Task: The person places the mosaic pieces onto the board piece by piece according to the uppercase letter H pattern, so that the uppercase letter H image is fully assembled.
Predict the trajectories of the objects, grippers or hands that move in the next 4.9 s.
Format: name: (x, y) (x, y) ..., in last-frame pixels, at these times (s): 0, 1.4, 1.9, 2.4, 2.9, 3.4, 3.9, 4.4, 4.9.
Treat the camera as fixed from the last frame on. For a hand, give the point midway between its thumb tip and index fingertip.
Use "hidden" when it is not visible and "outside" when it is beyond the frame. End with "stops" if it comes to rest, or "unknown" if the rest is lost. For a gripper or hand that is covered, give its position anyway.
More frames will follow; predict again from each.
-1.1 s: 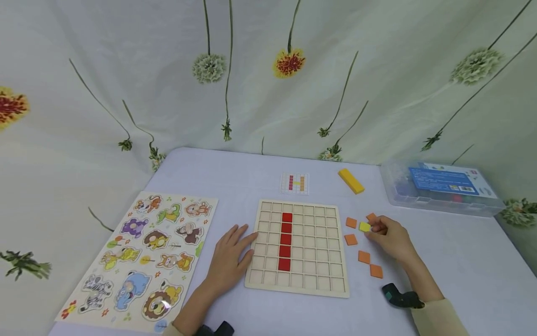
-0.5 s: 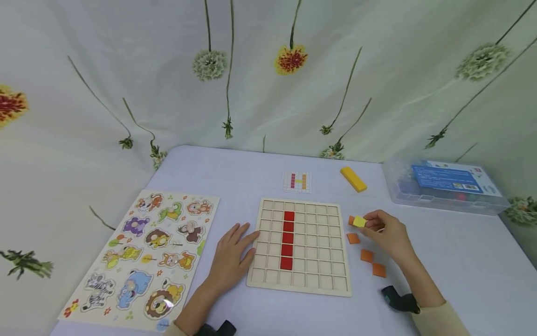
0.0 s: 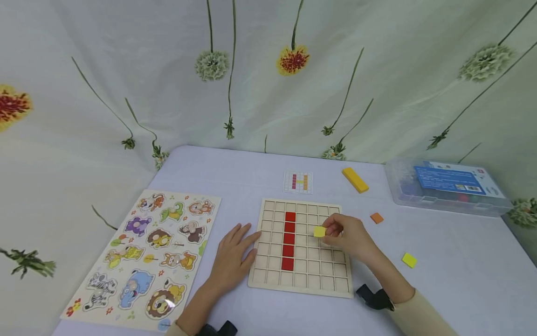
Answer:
yellow square tile: (320, 231) (301, 240) stops
yellow square tile: (409, 260) (409, 260) (409, 260) (409, 260) (409, 260) (409, 260) (409, 259) (413, 249) (384, 227)
right hand: (312, 234) (312, 233) (382, 231) (404, 243) (402, 252) (396, 258) (398, 260) (402, 251) (373, 230)

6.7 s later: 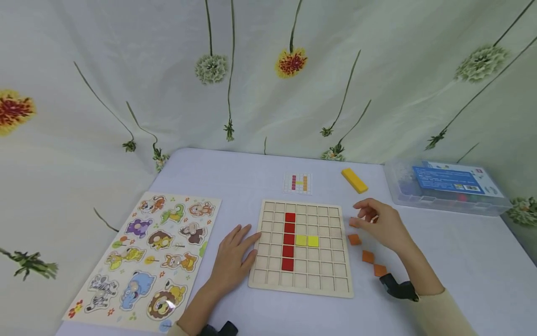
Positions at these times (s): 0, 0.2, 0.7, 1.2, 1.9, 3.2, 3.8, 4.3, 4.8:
orange square tile: (376, 218) (376, 218) (376, 218) (376, 218) (376, 219) (374, 209) (335, 214) (324, 218) (323, 221)
right hand: (341, 215) (362, 207) (371, 212) (367, 221) (368, 222) (364, 211) (326, 215) (315, 220) (315, 220)

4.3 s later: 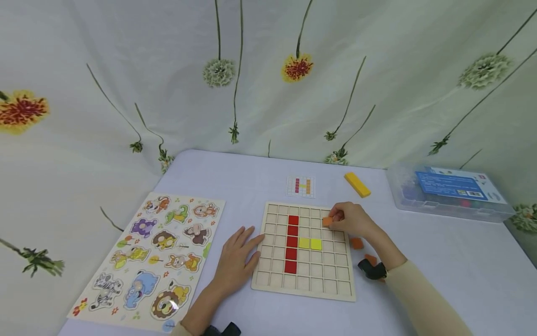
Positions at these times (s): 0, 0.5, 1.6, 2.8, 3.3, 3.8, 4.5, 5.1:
orange square tile: (357, 244) (357, 244) (357, 244) (357, 242) (359, 240) (366, 234) (339, 228) (329, 232)
right hand: (319, 222) (318, 222) (354, 233) (349, 243) (350, 241) (357, 235) (331, 229) (320, 233)

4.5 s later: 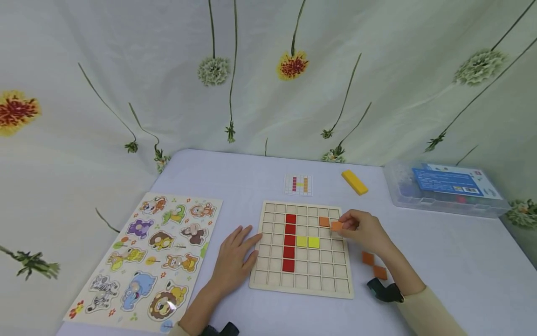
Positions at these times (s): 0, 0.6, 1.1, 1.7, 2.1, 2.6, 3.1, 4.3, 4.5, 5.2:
orange square tile: (336, 226) (326, 230) stops
orange square tile: (355, 223) (355, 223) (355, 223) (355, 223) (355, 223) (355, 223) (355, 224) (357, 220) (355, 223) (331, 240)
right hand: (328, 227) (317, 231) (316, 233) (339, 214) (350, 216) (348, 222) (346, 225) (350, 222) (346, 224) (321, 241)

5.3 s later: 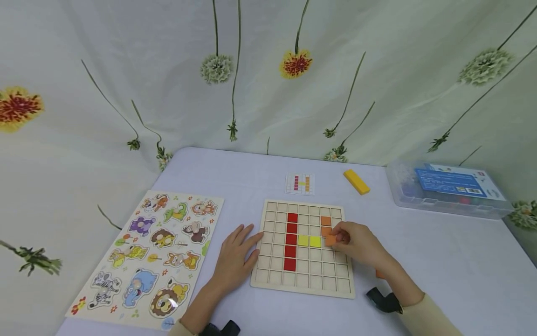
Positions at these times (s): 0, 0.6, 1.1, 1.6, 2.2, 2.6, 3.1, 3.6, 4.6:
orange square tile: (370, 258) (370, 258) (370, 258) (370, 258) (370, 258) (369, 258) (369, 257) (370, 255) (364, 241)
right hand: (321, 241) (319, 243) (327, 235) (359, 237) (360, 247) (357, 253) (357, 255) (358, 255) (351, 242)

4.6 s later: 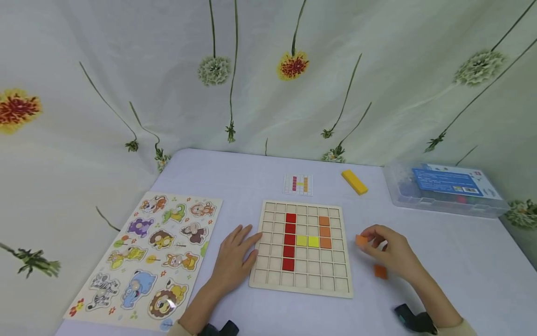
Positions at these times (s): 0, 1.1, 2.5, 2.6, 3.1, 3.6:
orange square tile: (362, 241) (327, 254) stops
right hand: (349, 241) (316, 256) (374, 256) (375, 257) (371, 263) unknown

